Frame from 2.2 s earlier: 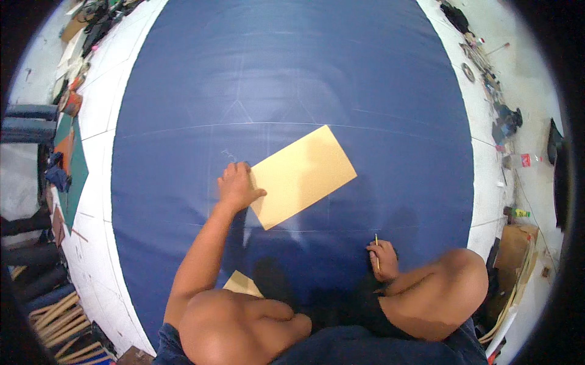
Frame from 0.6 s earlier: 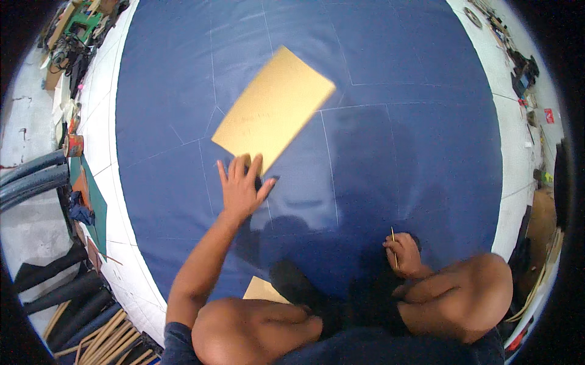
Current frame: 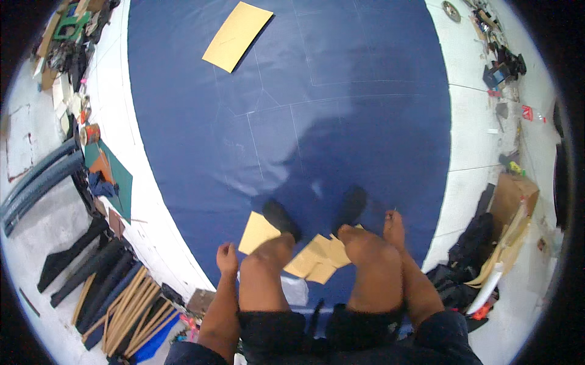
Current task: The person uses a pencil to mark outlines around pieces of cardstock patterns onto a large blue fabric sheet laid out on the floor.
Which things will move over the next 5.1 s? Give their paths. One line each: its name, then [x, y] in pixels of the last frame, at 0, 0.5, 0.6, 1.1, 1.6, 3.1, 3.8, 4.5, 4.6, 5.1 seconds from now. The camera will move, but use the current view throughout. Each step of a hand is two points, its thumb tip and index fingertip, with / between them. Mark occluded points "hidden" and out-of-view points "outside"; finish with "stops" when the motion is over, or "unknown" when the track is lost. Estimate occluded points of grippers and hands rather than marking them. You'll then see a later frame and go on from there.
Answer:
thin yellow pencil: [394, 216] hidden hidden hidden hidden hidden hidden [222, 253] [229, 251] [267, 238]
left hand: [239, 243]/[235, 244] [225, 323]/[222, 324] [218, 309]/[217, 310] [158, 279]/[161, 279] [163, 294]/[169, 294] [122, 274]/[124, 271] [142, 309]/[143, 306] [152, 254]/[151, 249] stops
right hand: [389, 218]/[389, 216] [393, 260]/[392, 259] [405, 262]/[403, 261] [293, 340]/[296, 338] [255, 332]/[259, 325] [154, 317]/[161, 317] [161, 323]/[161, 320] [213, 255]/[216, 253] [231, 249]/[236, 247] [260, 238]/[267, 236]

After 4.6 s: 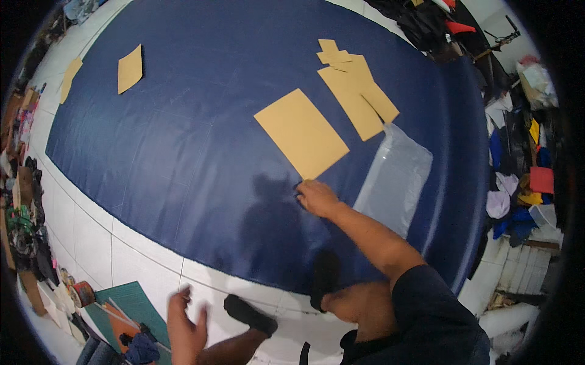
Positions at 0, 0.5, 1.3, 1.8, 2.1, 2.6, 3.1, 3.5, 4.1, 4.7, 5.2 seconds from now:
thin yellow pencil: [296, 199] [302, 141] [286, 170] [310, 149] [303, 150] [295, 141] [284, 212] [323, 142] [362, 127] [308, 143] [351, 105]
large wide rectangular cardstock pattern: [302, 133] [295, 135] [259, 175] [263, 174] [260, 176] [243, 153] [250, 176] stops
long narrow cardstock pattern: [351, 106] [351, 106] [351, 106] [351, 106] [351, 106] [351, 106] [351, 106] [351, 106] [345, 100] [285, 120] [282, 122]
left hand: [206, 312]/[192, 296] [192, 310]/[175, 283] [226, 327]/[202, 291] [223, 330]/[197, 294] [219, 334]/[193, 298] [223, 333]/[199, 298] [223, 335]/[198, 299] [224, 323]/[202, 285] [224, 297]/[212, 268] [227, 288]/[217, 259] [227, 285]/[213, 256]
right hand: [297, 200]/[298, 195] [299, 153]/[300, 141] [285, 178]/[286, 167] [299, 173]/[307, 155] [295, 174]/[301, 156] [280, 152]/[286, 145] [276, 214]/[274, 207] [311, 154]/[315, 147] [359, 133]/[360, 128] [308, 149]/[310, 144] [348, 108]/[349, 106]

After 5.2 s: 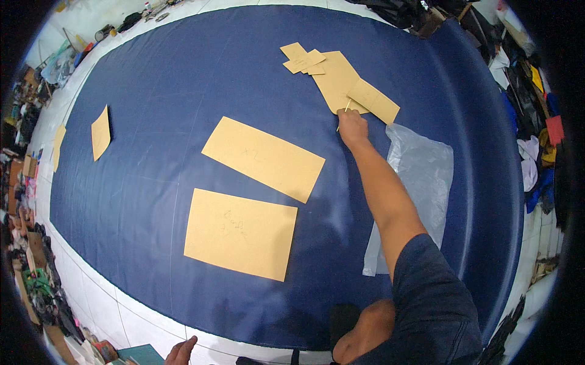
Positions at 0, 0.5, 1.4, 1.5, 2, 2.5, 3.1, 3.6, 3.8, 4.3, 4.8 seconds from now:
thin yellow pencil: [345, 113] [355, 166] [303, 233] [306, 220] [317, 155] [323, 105] [297, 235] [316, 235] [286, 269] [345, 271] [330, 277]
medium rectangular cardstock pattern: [338, 82] [306, 123] [243, 251] [231, 277] [231, 277] [231, 277] [231, 277] [235, 285] [234, 288] [237, 283] [203, 280]
bunch of small cardstock pieces: [303, 60] [267, 73] [242, 95] [242, 95] [246, 92] [315, 83] stops
left hand: outside/[195, 341] outside/[198, 341] outside/[185, 361] outside/[185, 360] outside outside/[182, 363] [184, 309]/[178, 296] [219, 302]/[199, 282] [225, 304]/[201, 283] [212, 297]/[206, 287] [199, 306]/[197, 301]
right hand: [343, 117]/[343, 114] [338, 174]/[341, 164] [299, 231]/[289, 228] [284, 214]/[273, 211] [250, 123]/[250, 110] [306, 114]/[310, 102] [292, 248]/[284, 231] [315, 256]/[308, 238] [281, 283]/[275, 262] [342, 289]/[341, 272] [324, 295]/[324, 278]

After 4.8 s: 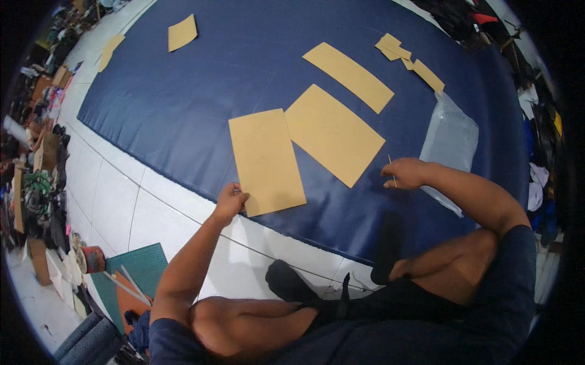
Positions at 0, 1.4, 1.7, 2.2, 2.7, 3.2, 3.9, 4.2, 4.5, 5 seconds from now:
thin yellow pencil: [392, 172] [370, 158] [370, 158] [347, 136] [350, 109] [353, 138] [347, 137] [338, 135] stops
medium rectangular cardstock pattern: [267, 162] [267, 176] [266, 176] [293, 157] [296, 152] [296, 170] [274, 153] [282, 154] [285, 155] [283, 160]
left hand: [247, 194]/[245, 190] [249, 201]/[248, 200] [246, 196]/[248, 197] [262, 186]/[263, 176] [262, 163]/[261, 150] [207, 144]/[260, 148] [263, 169]/[257, 148] [276, 171]/[263, 147] [272, 165]/[263, 146] [267, 164]/[265, 157]
right hand: [386, 187]/[385, 176] [365, 170]/[360, 158] [364, 169]/[360, 158] [332, 134]/[336, 127] [328, 115]/[328, 114] [340, 151]/[335, 151] [328, 143]/[324, 128] [316, 145]/[316, 141] stops

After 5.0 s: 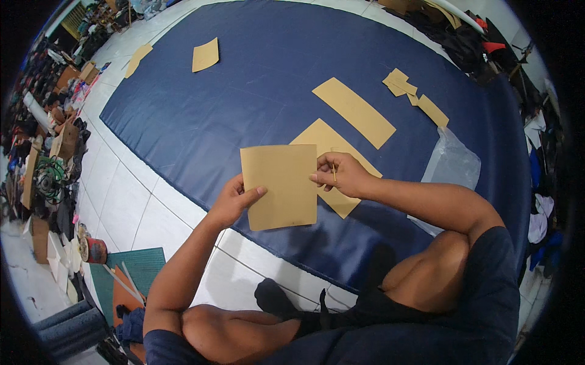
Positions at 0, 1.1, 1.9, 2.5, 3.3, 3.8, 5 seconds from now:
thin yellow pencil: [334, 167] [335, 174] [337, 172] [342, 148] [371, 187] [364, 195] [360, 190]
large wide rectangular cardstock pattern: [331, 146] [331, 146] [331, 146] [331, 146] [325, 167] [319, 171] [320, 169]
medium rectangular cardstock pattern: [280, 186] [282, 190] [291, 195] [286, 158] [280, 207] stops
left hand: [264, 188]/[265, 182] [267, 193]/[270, 185] [263, 191]/[268, 184] [234, 162]/[248, 160] [272, 238]/[266, 209] stops
right hand: [313, 177]/[315, 172] [313, 180]/[317, 176] [312, 177]/[317, 174] [312, 149]/[307, 147] [368, 199]/[356, 180] [361, 206]/[350, 186] [359, 200]/[347, 186]

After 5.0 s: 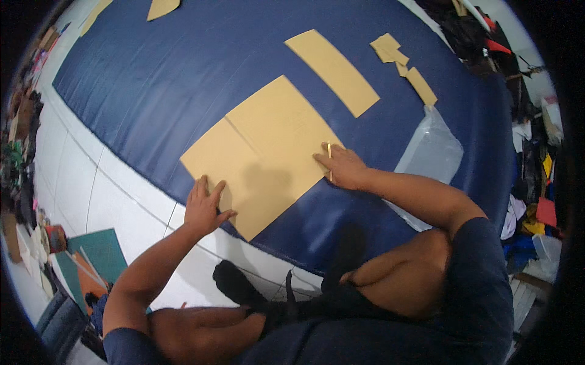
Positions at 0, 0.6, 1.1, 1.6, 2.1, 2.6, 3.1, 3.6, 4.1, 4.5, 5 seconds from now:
thin yellow pencil: [330, 162] [357, 113] [360, 146] [360, 141] [365, 139] [383, 139] [415, 185] [375, 136] [346, 139] [385, 167] [487, 243]
long narrow cardstock pattern: [335, 71] [333, 68] [330, 97] [329, 98] [336, 96] [363, 97] stops
clear plastic bag: [427, 161] [427, 161] [427, 161] [427, 161] [427, 161] [427, 161] [438, 170] [448, 180] stops
left hand: [232, 214]/[221, 182] [221, 200]/[211, 174] [230, 188]/[226, 161] [223, 190]/[217, 165] [216, 191]/[209, 166] [205, 186]/[195, 163] [162, 178]/[147, 162] [150, 183]/[134, 174] [133, 204]/[123, 202] [143, 166]/[126, 163] [150, 164]/[135, 159]
right hand: [327, 173]/[315, 155] [353, 119]/[349, 103] [359, 152]/[346, 137] [355, 148]/[349, 133] [361, 147]/[356, 131] [382, 144]/[379, 131] [408, 181]/[415, 175] [367, 138]/[372, 124] [334, 145]/[340, 128] [373, 171]/[380, 158] [477, 236]/[484, 228]

